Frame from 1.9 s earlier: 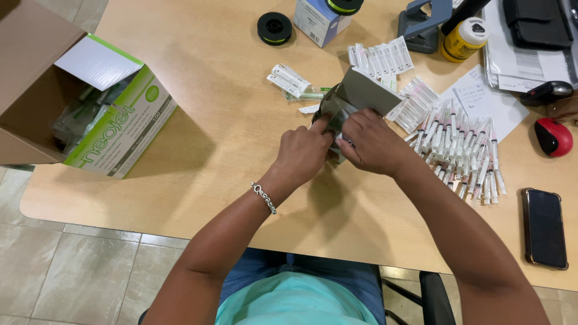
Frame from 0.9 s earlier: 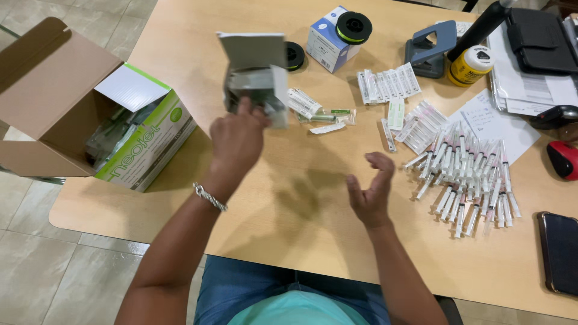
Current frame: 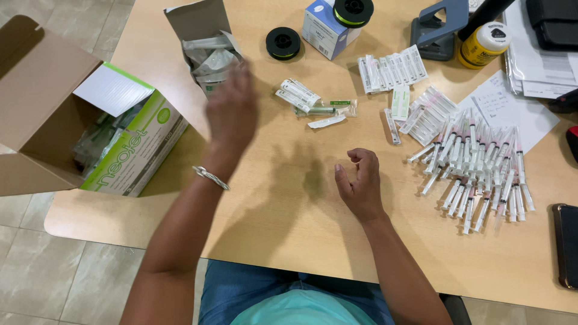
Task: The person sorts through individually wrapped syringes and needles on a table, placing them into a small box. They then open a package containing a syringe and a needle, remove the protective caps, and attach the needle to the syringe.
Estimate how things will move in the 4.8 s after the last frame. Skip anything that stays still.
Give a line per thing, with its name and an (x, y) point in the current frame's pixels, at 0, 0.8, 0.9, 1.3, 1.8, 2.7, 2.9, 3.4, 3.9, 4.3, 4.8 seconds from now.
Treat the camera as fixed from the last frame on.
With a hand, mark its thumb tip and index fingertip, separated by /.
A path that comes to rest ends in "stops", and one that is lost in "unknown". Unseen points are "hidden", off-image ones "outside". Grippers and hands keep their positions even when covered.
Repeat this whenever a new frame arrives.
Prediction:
bunch of empty white wrappers: (298, 94) (301, 92) (327, 119) (336, 154) (331, 173) (227, 36) hidden hidden hidden hidden hidden
clear and green syringe wrapper: (326, 108) (326, 108) (326, 108) (326, 108) (326, 108) (326, 108) (326, 108) (326, 108) (326, 108) (333, 103) (349, 133)
clear plastic syringe: (321, 110) (321, 110) (321, 110) (321, 110) (321, 110) (321, 110) (321, 110) (321, 110) (321, 110) (328, 105) (343, 142)
left hand: (252, 88)/(243, 61) (290, 102)/(298, 94) (314, 124)/(320, 113) (323, 151)/(324, 146) (336, 181)/(330, 170) (201, 48)/(212, 45) (211, 61)/(221, 67) (222, 68)/(223, 78) (213, 58)/(221, 54) (321, 112)/(320, 92) (339, 141)/(336, 140)
right hand: (340, 167)/(350, 155) (342, 163)/(349, 156) (343, 163)/(349, 156) (342, 162)/(346, 157) (344, 173)/(335, 166) (339, 167)/(339, 155) (338, 167)/(337, 156) (337, 167)/(334, 159) (336, 167)/(332, 164) (335, 166)/(333, 163) (329, 160)/(340, 144)

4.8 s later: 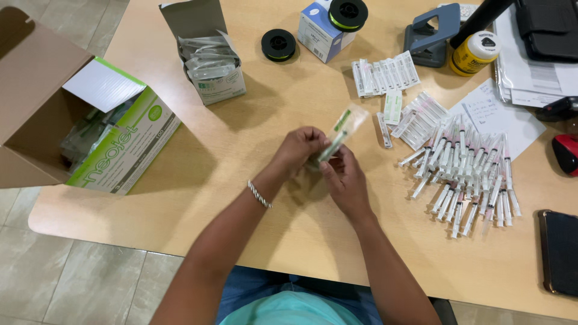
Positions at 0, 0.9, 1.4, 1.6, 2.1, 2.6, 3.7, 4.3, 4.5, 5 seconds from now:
clear and green syringe wrapper: (340, 135) (298, 147) (300, 141) (300, 141) (307, 130) (294, 131) (284, 137) (309, 178) (277, 148) (255, 130)
clear plastic syringe: (334, 144) (300, 148) (302, 141) (302, 141) (317, 132) (294, 132) (259, 119) (253, 115) (256, 116) (271, 141)
left hand: (331, 143)/(328, 142) (292, 151)/(289, 151) (296, 149)/(289, 153) (296, 149)/(288, 153) (285, 127)/(300, 136) (290, 128)/(285, 124) (255, 112)/(255, 115) (242, 107)/(248, 111) (244, 108)/(252, 111) (270, 127)/(280, 127)
right hand: (320, 162)/(331, 146) (308, 145)/(303, 140) (312, 144)/(309, 138) (311, 143)/(311, 138) (325, 136)/(327, 132) (303, 146)/(302, 137) (302, 142)/(307, 122) (298, 166)/(297, 166) (300, 149)/(298, 133) (377, 136)/(382, 137)

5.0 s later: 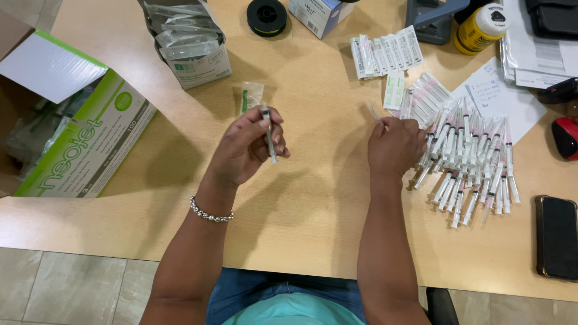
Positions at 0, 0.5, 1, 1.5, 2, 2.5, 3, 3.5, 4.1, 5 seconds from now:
clear plastic syringe: (269, 135) (286, 141) (290, 137) (290, 137) (281, 129) (282, 130) hidden hidden (299, 131) (298, 131)
white needle blister wrapper: (376, 115) (355, 109) (320, 121) (320, 129) (314, 132) (318, 134) (304, 145) (311, 144) (313, 135) (317, 130)
capped needle with pink hub: (376, 115) (355, 111) (320, 123) (319, 130) (313, 133) (315, 134) hidden hidden (314, 129) (315, 129)
left hand: (267, 118)/(278, 118) (295, 134)/(303, 130) (309, 137)/(306, 140) (303, 139)/(299, 143) (296, 132)/(294, 135) (297, 132)/(296, 136) (303, 150)/(296, 152) (315, 148)/(302, 150) (294, 136)/(301, 122) (296, 134)/(299, 125)
right hand: (379, 123)/(384, 124) (358, 115)/(356, 118) (319, 128)/(319, 133) (336, 121)/(325, 123) (339, 124)/(329, 125) (321, 136)/(320, 130) (307, 143)/(302, 141) (317, 138)/(304, 133) (325, 128)/(316, 126) (325, 127)/(317, 128)

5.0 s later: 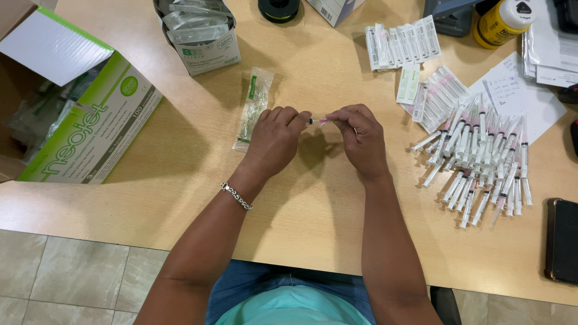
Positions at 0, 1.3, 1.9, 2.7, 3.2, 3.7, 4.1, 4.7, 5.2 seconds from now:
clear plastic syringe: (306, 122) (303, 114) (309, 126) (323, 151) (326, 146) (320, 140) stops
white needle blister wrapper: (327, 122) (391, 103) (337, 94) stops
capped needle with pink hub: (325, 120) (327, 103) (336, 104) (338, 117) (327, 105) (319, 100) stops
assembled syringe with capped needle: hidden hidden hidden hidden (362, 115) (326, 124) stops
left hand: (305, 125)/(308, 115) (302, 118)/(307, 111) (315, 128)/(318, 122) (332, 149)/(331, 139) (329, 142)/(332, 117) (321, 133)/(326, 117) stops
right hand: (336, 119)/(327, 119) (398, 109)/(405, 104) (363, 117)/(355, 104) (480, 128)/(487, 131) (361, 126)/(363, 120) (327, 139)/(325, 137) stops

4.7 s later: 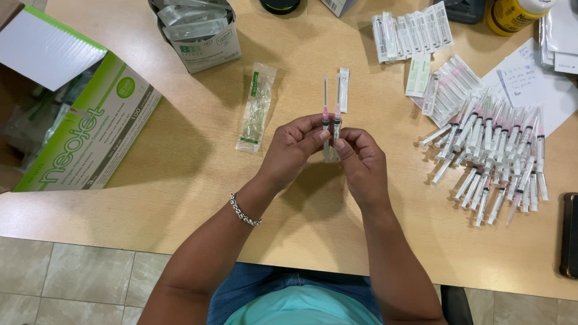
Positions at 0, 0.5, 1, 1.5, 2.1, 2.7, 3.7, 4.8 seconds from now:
clear plastic syringe: (326, 138) (327, 138) (327, 138) (329, 138) (329, 138) (327, 167) (325, 160) (325, 156)
capped needle with pink hub: (326, 97) (327, 97) (328, 97) (333, 101) (337, 103) (356, 136) (341, 130) (343, 129)
assembled syringe with capped needle: (338, 121) (335, 122) (335, 122) (338, 124) (337, 126) (343, 155) (344, 155) (343, 148)
left hand: (328, 132)/(333, 114) (328, 131)/(335, 113) (326, 131)/(334, 114) (334, 137)/(340, 116) (334, 138)/(338, 116) (340, 161)/(351, 155) (343, 151)/(351, 158) (338, 156)/(344, 154)
right hand: (339, 139)/(335, 136) (336, 139)/(332, 137) (336, 139)/(333, 139) (337, 139)/(334, 138) (337, 140)/(332, 139) (366, 135)/(364, 126) (364, 131)/(358, 137) (352, 136)/(352, 126)

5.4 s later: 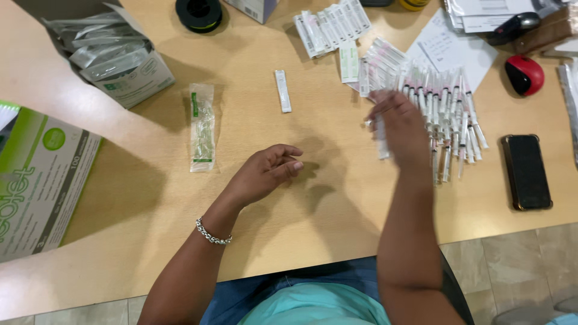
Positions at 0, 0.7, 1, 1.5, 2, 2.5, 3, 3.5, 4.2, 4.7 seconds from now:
white needle blister wrapper: (364, 79) (364, 79) (363, 71) (290, 123) (291, 132) (283, 147) (278, 142) (281, 143) (278, 126) (243, 103)
capped needle with pink hub: (364, 79) (364, 79) (364, 71) (294, 122) (294, 132) (287, 146) (280, 134) (287, 137) (256, 119) (247, 154)
left hand: (300, 166)/(301, 155) (292, 160)/(295, 157) (288, 157)/(290, 152) (270, 127)/(280, 131) (275, 137)/(279, 136) (283, 152)/(279, 156) (287, 149)/(277, 157) (273, 136)/(279, 138) (246, 120)/(248, 120) (228, 129)/(215, 107)
right hand: (383, 94)/(375, 100) (410, 69)/(420, 61) (368, 80)/(375, 70) (304, 122)/(304, 128) (327, 118)/(321, 103) (291, 146)/(287, 142) (288, 135)/(279, 132) (296, 137)/(304, 129) (304, 125)/(306, 122) (269, 108)/(264, 96)

